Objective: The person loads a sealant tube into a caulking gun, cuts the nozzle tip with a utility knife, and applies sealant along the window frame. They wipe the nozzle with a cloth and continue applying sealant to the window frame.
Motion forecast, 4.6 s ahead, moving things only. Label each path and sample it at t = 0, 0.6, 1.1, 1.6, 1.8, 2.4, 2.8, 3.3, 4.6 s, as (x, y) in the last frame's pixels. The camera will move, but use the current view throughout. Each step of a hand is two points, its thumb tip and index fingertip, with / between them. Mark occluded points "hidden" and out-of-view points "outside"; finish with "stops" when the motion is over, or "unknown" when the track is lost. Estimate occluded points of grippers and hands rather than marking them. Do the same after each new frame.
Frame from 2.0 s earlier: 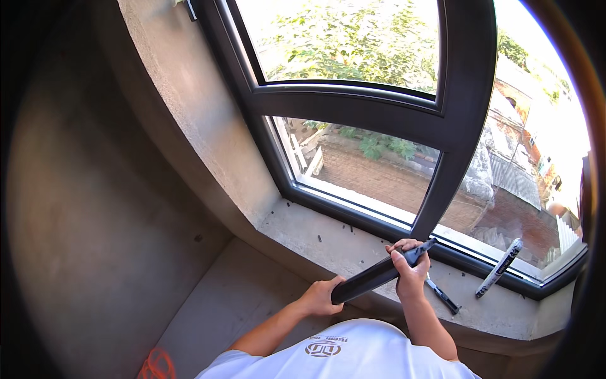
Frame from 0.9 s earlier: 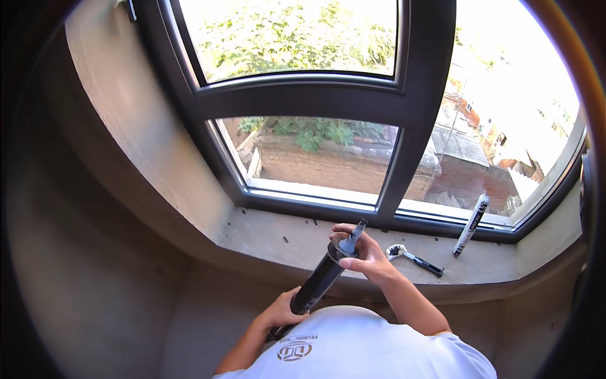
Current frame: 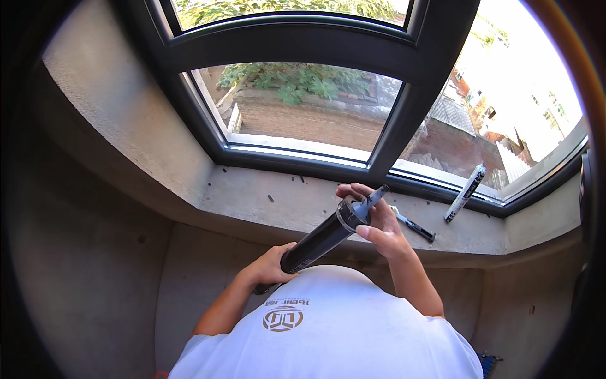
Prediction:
black caulking gun: (312, 245) (306, 246) (306, 244) (307, 246) (304, 247) (298, 251) (299, 250) (296, 250) (273, 251)
black cap with gray nozzle: (359, 210) (353, 209) (353, 205) (353, 206) (351, 207) (344, 208) (345, 202) (341, 193) (343, 211)
left hand: (302, 279)/(305, 253) (296, 280)/(299, 253) (295, 280)/(300, 252) (295, 279)/(296, 257) (294, 281)/(294, 260) (290, 285)/(288, 259) (290, 283)/(288, 262) (294, 282)/(291, 261) (272, 276)/(266, 263)
right hand: (359, 230)/(351, 190) (346, 228)/(340, 190) (348, 223)/(345, 188) (362, 187)/(342, 195) (365, 187)/(344, 199) (364, 189)/(342, 199) (363, 187)/(340, 189) (349, 174)/(333, 184) (344, 215)/(352, 209)

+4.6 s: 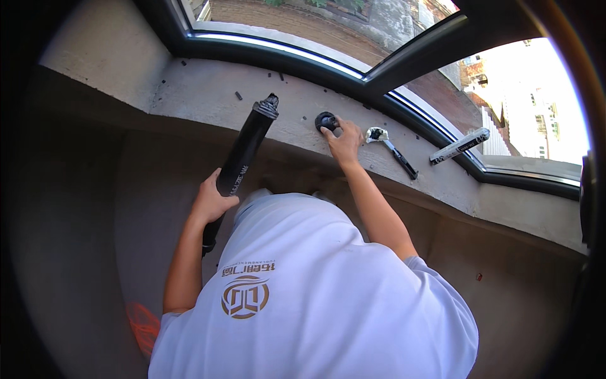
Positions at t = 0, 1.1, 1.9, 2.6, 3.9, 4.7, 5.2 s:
black caulking gun: (237, 163) (223, 217) (310, 147) (333, 176) (248, 199) (150, 198) (124, 196)
crushed empty sealant pack: (272, 100) (43, 306) (211, 52) (344, 77) (323, 165) (201, 94) (190, 97)
left hand: (235, 195)/(227, 178) (168, 245)/(175, 224) (374, 191)/(360, 172) (352, 199)/(344, 178) (255, 221)/(242, 207) (159, 210)/(148, 200) (145, 207)/(138, 194)
right hand: (325, 126)/(335, 122) (290, 216)/(311, 160) (329, 226)/(331, 219) (380, 223)/(374, 196) (320, 179)/(328, 152) (201, 106)/(209, 87) (235, 136)/(219, 129)

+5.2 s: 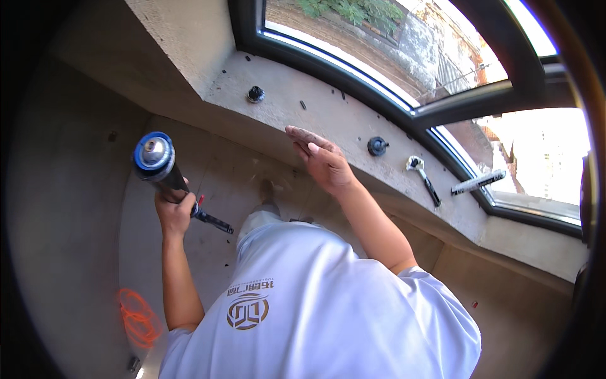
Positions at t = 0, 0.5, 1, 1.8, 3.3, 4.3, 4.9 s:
black caulking gun: (169, 182) (205, 224) (296, 175) (351, 162) (414, 179) (456, 202) (304, 237)
left hand: (191, 198)/(184, 182) (251, 237)/(243, 210) (359, 254)/(366, 242) (367, 245)/(351, 211) (357, 240)/(378, 223) (366, 249)/(366, 213) (347, 247)/(339, 222)
right hand: (314, 146)/(294, 135) (299, 224)/(295, 206) (309, 242)/(316, 233) (339, 248)/(341, 239) (360, 266)/(356, 252) (382, 263)/(385, 255) (433, 194)/(434, 185)

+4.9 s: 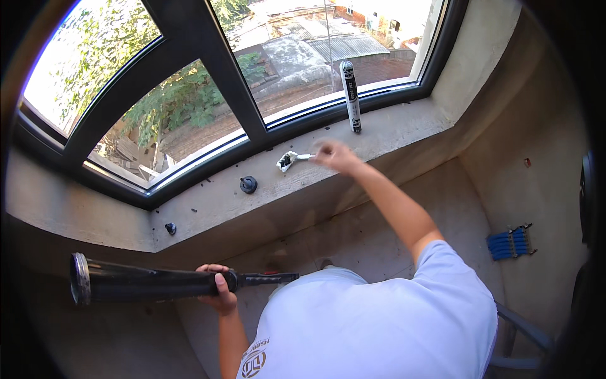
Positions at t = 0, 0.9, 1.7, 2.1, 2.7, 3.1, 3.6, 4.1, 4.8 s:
black caulking gun: (170, 284) (200, 269) (261, 257) (261, 258) (239, 283) (242, 280) (264, 272) (266, 270) (264, 257)
black cap with gray nozzle: (248, 184) (248, 184) (248, 184) (248, 184) (255, 183) (225, 204) (196, 268) (208, 273) (209, 243)
silver and black sealant tube: (351, 97) (365, 107) (235, 192) (231, 226) (246, 269) (252, 263) hidden hidden hidden
left hand: (219, 275)/(207, 264) (227, 272)/(221, 274) (266, 272)/(251, 262) (263, 273)/(247, 263) (246, 293)/(233, 288) (249, 293)/(235, 285) (268, 287)/(254, 277) (268, 296)/(260, 285) (267, 291)/(256, 285)
right hand: (312, 163)/(318, 153) (354, 96)/(360, 94) (231, 140)/(193, 131) (218, 258)/(198, 224) (258, 186)/(262, 176) (234, 199)/(236, 196) (224, 276)/(203, 248) (247, 296)/(177, 229) (223, 268)/(200, 172)

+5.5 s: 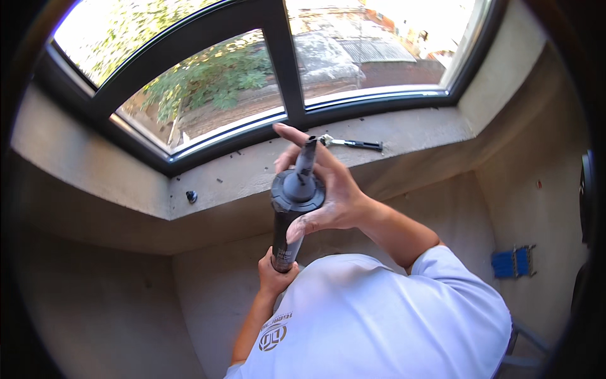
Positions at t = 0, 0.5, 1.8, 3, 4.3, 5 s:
black caulking gun: (287, 242) (272, 253) (310, 257) (277, 259) (410, 191) (468, 196)
black cap with gray nozzle: (299, 185) (286, 200) (305, 245) (188, 263) (374, 113) (451, 125)
left hand: (296, 264)/(287, 256) (288, 261)/(283, 258) (313, 252)/(308, 238) (212, 244)/(218, 246) (393, 120)/(393, 138) (468, 138)/(469, 147)
right hand: (291, 239)/(276, 128) (280, 240)/(259, 154) (301, 256)/(295, 230) (334, 253)/(348, 229) (421, 278)/(428, 267) (450, 285)/(461, 279)

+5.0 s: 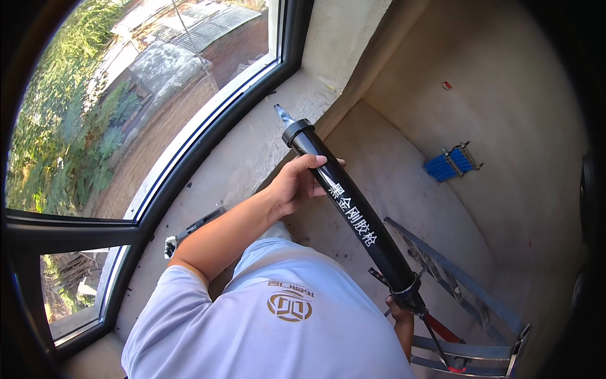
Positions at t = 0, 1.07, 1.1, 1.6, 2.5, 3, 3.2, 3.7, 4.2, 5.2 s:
black caulking gun: (358, 214) (351, 94) (351, 94) (348, 92) (347, 87) (347, 86) (348, 86) (348, 86) stops
black cap with gray nozzle: (294, 129) (286, 61) (285, 61) (286, 61) (284, 63) (284, 64) (284, 64) (284, 64) (283, 64) (276, 68)
left hand: (322, 158)/(332, 158) (308, 64)/(316, 77) (308, 64)/(316, 77) (308, 64)/(317, 77) (310, 63)/(317, 77) (310, 63)/(318, 77) (310, 64)/(319, 77) (311, 63)/(319, 76) (311, 63)/(320, 76) (304, 63)/(315, 78)
right hand: (381, 300)/(392, 282) (407, 146)/(381, 154) (406, 145)/(380, 154) (404, 146)/(379, 157) (403, 137)/(381, 146) (407, 129)/(386, 142) (412, 129)/(383, 141) (413, 127)/(381, 138) (414, 123)/(383, 134) (434, 113)/(402, 136)

